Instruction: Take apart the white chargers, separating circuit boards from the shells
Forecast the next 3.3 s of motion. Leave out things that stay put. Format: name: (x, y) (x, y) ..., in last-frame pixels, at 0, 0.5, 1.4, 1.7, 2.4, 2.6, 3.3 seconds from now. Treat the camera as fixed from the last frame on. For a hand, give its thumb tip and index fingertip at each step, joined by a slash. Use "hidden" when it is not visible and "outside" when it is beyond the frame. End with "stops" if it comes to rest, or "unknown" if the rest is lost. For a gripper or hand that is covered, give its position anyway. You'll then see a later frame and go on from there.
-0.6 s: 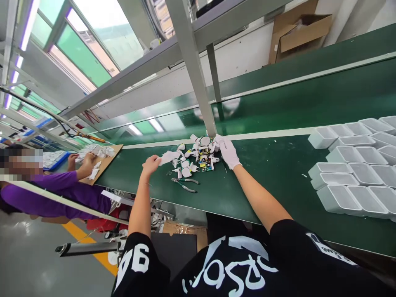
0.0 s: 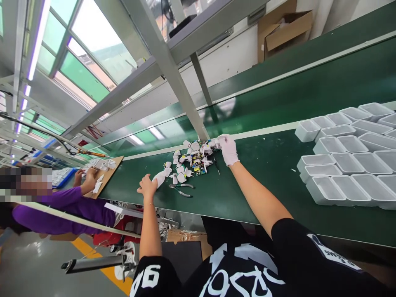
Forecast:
white charger shell: (316, 162) (316, 162) (316, 162) (316, 162) (316, 162) (316, 162) (275, 185)
circuit board with white plug: (215, 145) (239, 179) (240, 179) (243, 191) (295, 215) (338, 218) (309, 191)
left hand: (157, 175)/(152, 175) (202, 169)/(203, 165) (212, 183)/(212, 185) (213, 182)/(212, 183) (278, 168)/(287, 155) (296, 167)/(308, 163) (280, 200)/(289, 171)
right hand: (214, 135)/(215, 134) (222, 159)/(226, 163) (246, 187)/(233, 180) (240, 198)/(241, 182) (295, 223)/(288, 202) (349, 226)/(328, 205) (311, 206)/(322, 175)

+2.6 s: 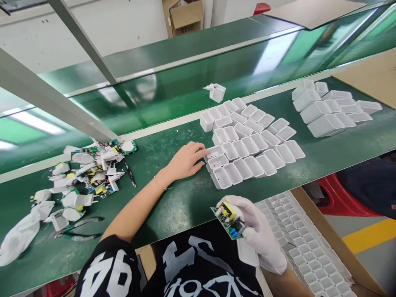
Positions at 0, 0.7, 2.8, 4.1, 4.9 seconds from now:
white charger shell: (215, 152) (185, 205) (187, 212) (187, 217) (189, 217)
circuit board with white plug: (230, 219) (210, 207) hidden (196, 216) (197, 216)
left hand: (203, 162)/(209, 156) (191, 217)/(193, 185) (193, 222)/(194, 195) (195, 228)/(193, 202) (195, 229)/(194, 203)
right hand: (236, 231)/(224, 204) (213, 219)/(217, 191) unknown

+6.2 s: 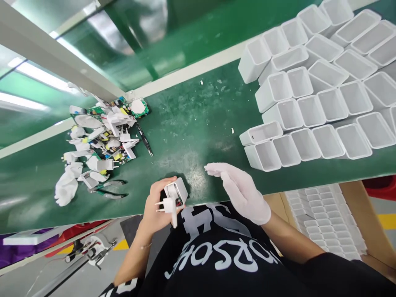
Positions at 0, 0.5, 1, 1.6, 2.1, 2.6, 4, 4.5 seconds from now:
green-handled cutting pliers: (107, 189) (107, 189) (107, 189) (107, 189) (108, 197) (192, 176) (198, 202) (202, 202)
white charger shell: (176, 192) (155, 181) (164, 175) (166, 247) (101, 287) (155, 213) (162, 202) (169, 202)
circuit board with white plug: (172, 196) (133, 164) (150, 158) (175, 239) (116, 279) (166, 208) (179, 199) (183, 199)
left hand: (183, 213)/(169, 189) (128, 183)/(153, 168) (141, 168)/(172, 163) (181, 268)/(171, 221) outside/(107, 254) (166, 235)/(162, 189) (181, 216)/(169, 177) (182, 214)/(173, 184)
right hand: (221, 178)/(208, 170) (221, 179)/(207, 172) (218, 180)/(205, 172) (175, 178)/(173, 180) (116, 203)/(119, 199) (195, 185)/(203, 199) (210, 213)/(224, 230) (236, 213)/(217, 217)

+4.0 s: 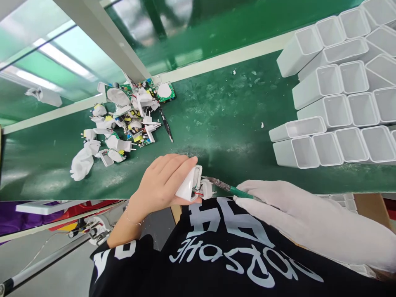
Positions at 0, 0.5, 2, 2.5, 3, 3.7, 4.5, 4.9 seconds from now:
green-handled cutting pliers: (228, 188) (226, 190) hidden hidden hidden (203, 161) (187, 167) (187, 168)
white charger shell: (189, 183) (193, 185) (160, 157) stops
left hand: (205, 201)/(199, 158) (204, 199)/(198, 168) unknown
right hand: (244, 199)/(251, 221) (266, 205)/(239, 208) unknown

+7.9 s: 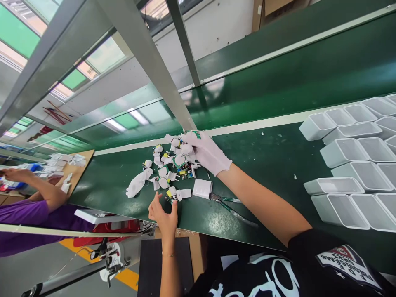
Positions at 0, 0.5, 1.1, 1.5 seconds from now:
circuit board with white plug: (192, 140) (199, 160) (233, 196) (239, 201)
left hand: (171, 200)/(157, 193) (168, 201)/(157, 194) (182, 208)/(173, 195) (240, 213)/(230, 185)
right hand: (179, 138)/(190, 134) (192, 144)/(200, 151) (223, 178)/(225, 184) (240, 184)/(231, 186)

